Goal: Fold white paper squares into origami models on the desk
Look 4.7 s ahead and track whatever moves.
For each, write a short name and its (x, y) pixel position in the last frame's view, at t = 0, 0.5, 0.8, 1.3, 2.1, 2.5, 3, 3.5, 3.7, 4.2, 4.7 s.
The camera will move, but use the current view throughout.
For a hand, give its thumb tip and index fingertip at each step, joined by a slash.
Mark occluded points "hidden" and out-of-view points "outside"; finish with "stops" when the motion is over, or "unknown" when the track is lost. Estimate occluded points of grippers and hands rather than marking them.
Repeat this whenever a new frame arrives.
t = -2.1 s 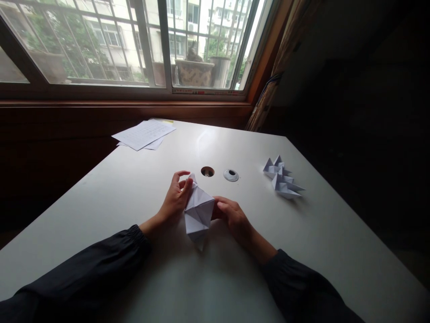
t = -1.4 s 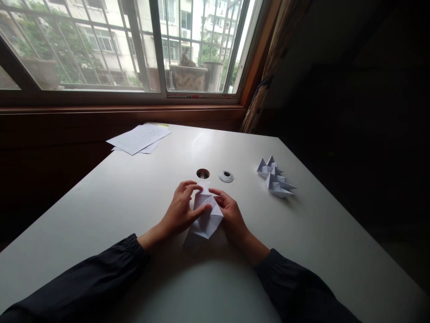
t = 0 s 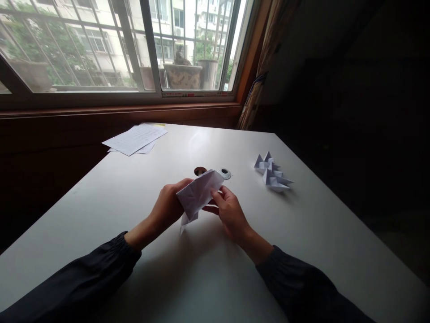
white origami paper sheet: (199, 196) (220, 202) (224, 193) (200, 189) (199, 188) (199, 187) (200, 186) (159, 150) (163, 165) (150, 164) (131, 165)
white origami paper boat: (275, 185) (275, 185) (275, 185) (275, 185) (275, 185) (275, 185) (275, 185) (275, 185) (275, 185) (276, 182) (252, 183)
left hand: (193, 195)/(196, 189) (204, 204)/(212, 192) (203, 200)/(212, 189) (188, 180)/(190, 168) (176, 176)/(181, 170) (176, 175)/(180, 170) (165, 173)/(170, 167) (151, 168)/(145, 169) (158, 173)/(148, 180) (165, 182)/(163, 172) (169, 182)/(164, 167)
right hand: (211, 189)/(208, 188) (206, 202)/(203, 197) (209, 198)/(208, 194) (215, 190)/(215, 187) (228, 188)/(227, 185) (232, 190)/(231, 187) (236, 183)/(240, 179) (236, 185)/(235, 180) (238, 186)/(235, 185) (280, 188)/(278, 179) (264, 189)/(259, 187)

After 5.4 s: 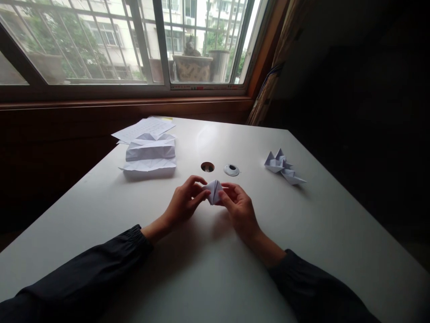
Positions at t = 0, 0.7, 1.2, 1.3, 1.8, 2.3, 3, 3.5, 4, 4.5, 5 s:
white origami paper boat: (214, 192) (213, 201) (218, 198) (218, 197) (217, 191) (215, 188) (216, 197) (215, 199) (210, 198) (215, 194) (214, 193)
left hand: (211, 194)/(207, 187) (207, 191)/(206, 190) (213, 201)/(213, 195) (216, 207)/(216, 198) (211, 195)/(207, 188) (212, 195)/(214, 190) (213, 198)/(215, 193) (217, 208)/(219, 203) (209, 189)/(205, 188) (212, 195)/(214, 188) (203, 197)/(208, 183)
right hand: (221, 192)/(222, 186) (218, 215)/(213, 191) (216, 211)/(222, 194) (217, 208)/(222, 196) (223, 198)/(224, 183) (215, 200)/(217, 185) (207, 219)/(223, 178) (213, 211)/(213, 190) (216, 206)/(216, 182) (217, 203)/(220, 181) (229, 191)/(225, 188)

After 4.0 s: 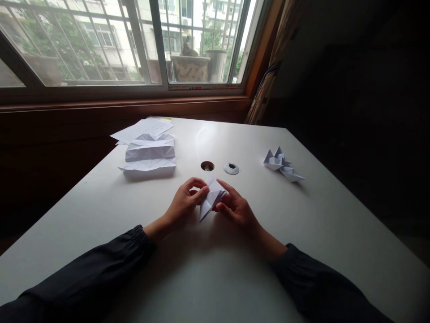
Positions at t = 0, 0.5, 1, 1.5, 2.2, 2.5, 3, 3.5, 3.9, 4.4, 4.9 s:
white origami paper boat: (212, 197) (217, 193) (216, 193) (216, 198) (221, 194) (219, 198) (224, 195) (214, 184) (212, 183) (209, 182) (222, 201)
left hand: (210, 188)/(206, 187) (214, 195)/(215, 187) (205, 197)/(209, 182) (208, 193)/(208, 182) (203, 182)/(200, 170) (200, 179)/(197, 175) (215, 197)/(217, 193) (213, 187)/(213, 173) (212, 191)/(212, 167) (212, 202)/(215, 175) (220, 208)/(220, 181)
right hand: (218, 205)/(217, 181) (219, 203)/(221, 181) (230, 190)/(226, 187) (211, 225)/(229, 177) (221, 202)/(222, 196) (224, 197)/(227, 210) (232, 192)/(226, 188) (223, 193)/(218, 176) (218, 187)/(217, 175) (215, 189)/(218, 173) (217, 207)/(219, 183)

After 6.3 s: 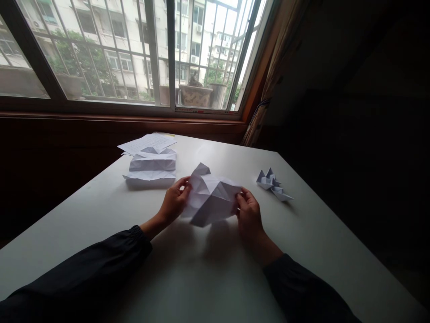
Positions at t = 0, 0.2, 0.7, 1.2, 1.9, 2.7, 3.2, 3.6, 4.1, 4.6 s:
white origami paper boat: (210, 197) (209, 200) (200, 202) (154, 159) (157, 167) (152, 168) stops
white origami paper boat: (282, 194) (282, 194) (282, 194) (282, 194) (282, 194) (281, 193) (206, 198) (207, 208) (205, 210) (208, 208)
left hand: (193, 185)/(193, 178) (183, 183)/(182, 171) (166, 188)/(171, 184) (149, 182)/(145, 171) (146, 183)/(153, 179) (138, 188)/(147, 180) (192, 205)/(196, 193) (204, 210)/(202, 200) (201, 200)/(193, 199) (205, 209)/(204, 196)
right hand: (237, 193)/(236, 187) (243, 192)/(246, 187) (244, 195)/(247, 188) (236, 198)/(235, 194) (236, 200)/(233, 198) (293, 202)/(293, 202) (224, 205)/(220, 204) (214, 208)/(215, 200) (207, 207)/(208, 205) (210, 214)/(213, 196)

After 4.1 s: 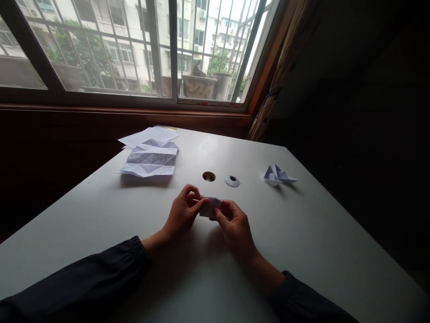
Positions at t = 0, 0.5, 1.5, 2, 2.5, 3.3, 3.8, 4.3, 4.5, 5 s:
white origami paper boat: (210, 207) (217, 206) (216, 223) (217, 216) (218, 216) (220, 205) (222, 207) (212, 202) (212, 202) (218, 213)
left hand: (208, 199)/(199, 198) (213, 209)/(211, 194) (215, 217)/(208, 213) (214, 213)/(215, 210) (212, 213)/(208, 198) (218, 225)/(214, 206) (216, 220)/(220, 209) (208, 203)/(212, 211) (206, 202)/(208, 203) (210, 205)/(211, 216)
right hand: (215, 207)/(215, 204) (219, 214)/(221, 193) (210, 238)/(215, 220) (224, 219)/(219, 211) (212, 219)/(217, 214) (215, 217)/(221, 201) (218, 212)/(226, 203) (212, 216)/(222, 194) (212, 218)/(222, 194) (216, 218)/(224, 195)

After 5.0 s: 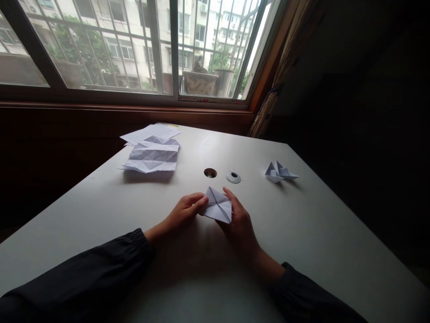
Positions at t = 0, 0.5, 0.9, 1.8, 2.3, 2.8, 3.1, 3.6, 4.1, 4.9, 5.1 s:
white origami paper boat: (217, 205) (206, 196) (215, 205) (218, 201) (217, 206) (215, 197) (218, 202) (211, 197) (222, 208) (222, 209) (221, 206)
left hand: (209, 198)/(210, 209) (201, 190)/(203, 204) (211, 202)/(213, 208) (216, 209)/(213, 193) (211, 204)/(214, 191) (202, 198)/(200, 187) (208, 208)/(213, 194) (211, 198)/(213, 192) (216, 207)/(220, 204) (213, 206)/(217, 204) (213, 209)/(217, 209)
right hand: (216, 211)/(224, 189) (221, 207)/(230, 191) (205, 222)/(225, 187) (206, 220)/(215, 188) (224, 207)/(213, 197) (231, 199)/(230, 192) (241, 196)/(234, 188) (233, 204)/(228, 191) (226, 211)/(218, 200) (218, 241)/(226, 186) (213, 235)/(226, 186)

